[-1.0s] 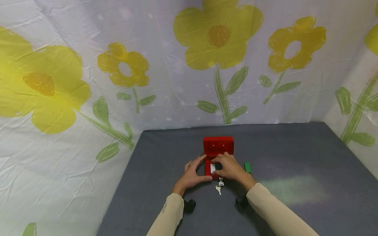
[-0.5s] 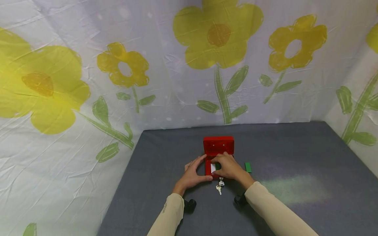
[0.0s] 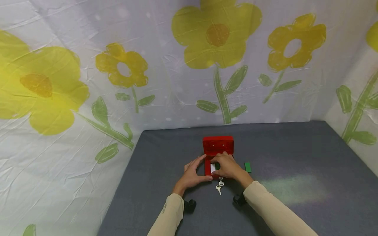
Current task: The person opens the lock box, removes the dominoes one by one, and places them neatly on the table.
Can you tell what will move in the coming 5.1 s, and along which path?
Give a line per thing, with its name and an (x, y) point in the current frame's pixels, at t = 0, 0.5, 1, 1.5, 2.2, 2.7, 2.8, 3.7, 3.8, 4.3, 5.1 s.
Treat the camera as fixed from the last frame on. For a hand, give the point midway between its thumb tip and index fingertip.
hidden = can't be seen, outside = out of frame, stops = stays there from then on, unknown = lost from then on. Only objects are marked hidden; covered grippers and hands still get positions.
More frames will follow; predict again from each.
white domino: (213, 168) (213, 168) (213, 168) (213, 167) (213, 167) (213, 165) (213, 165) (216, 162) (218, 162) (223, 160) (232, 160)
right hand: (208, 168) (207, 168) (208, 168) (208, 167) (208, 167) (207, 165) (207, 165) (211, 162) (212, 162) (217, 160) (226, 160)

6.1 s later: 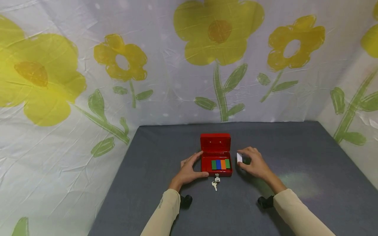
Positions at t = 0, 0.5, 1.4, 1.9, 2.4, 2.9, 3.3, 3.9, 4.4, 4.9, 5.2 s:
white domino: (239, 158) (243, 160) (249, 163) stops
right hand: (234, 157) (237, 159) (242, 162) (242, 163) (243, 164) (243, 161) (236, 158) (218, 161) (213, 163) stops

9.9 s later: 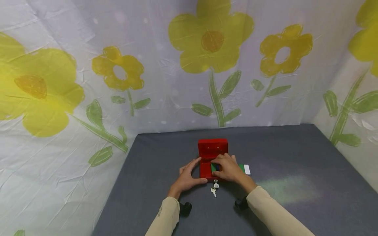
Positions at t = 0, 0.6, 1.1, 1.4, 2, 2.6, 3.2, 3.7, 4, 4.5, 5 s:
green domino: (213, 168) (218, 166) (223, 166) (224, 165) (226, 164) (231, 164) (237, 166) (242, 166) (246, 167) (252, 169) (252, 169)
right hand: (208, 168) (213, 166) (217, 166) (218, 165) (220, 164) (225, 163) (232, 165) (237, 165) (240, 166) (245, 167) (246, 167)

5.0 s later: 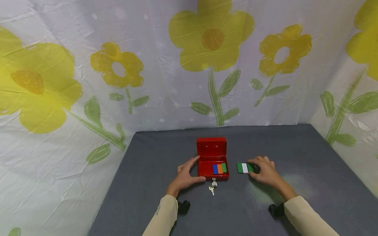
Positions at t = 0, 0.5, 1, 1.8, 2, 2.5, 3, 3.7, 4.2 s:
right hand: (244, 166) (244, 167) (242, 165) (223, 164) (218, 165) (213, 167) stops

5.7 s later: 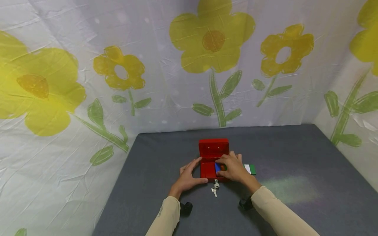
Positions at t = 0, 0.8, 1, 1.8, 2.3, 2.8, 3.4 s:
blue domino: (217, 167) (220, 166) (220, 166) (223, 165) (224, 165) (226, 164) (230, 162)
right hand: (212, 167) (215, 165) (215, 165) (217, 164) (218, 164) (220, 164) (224, 162)

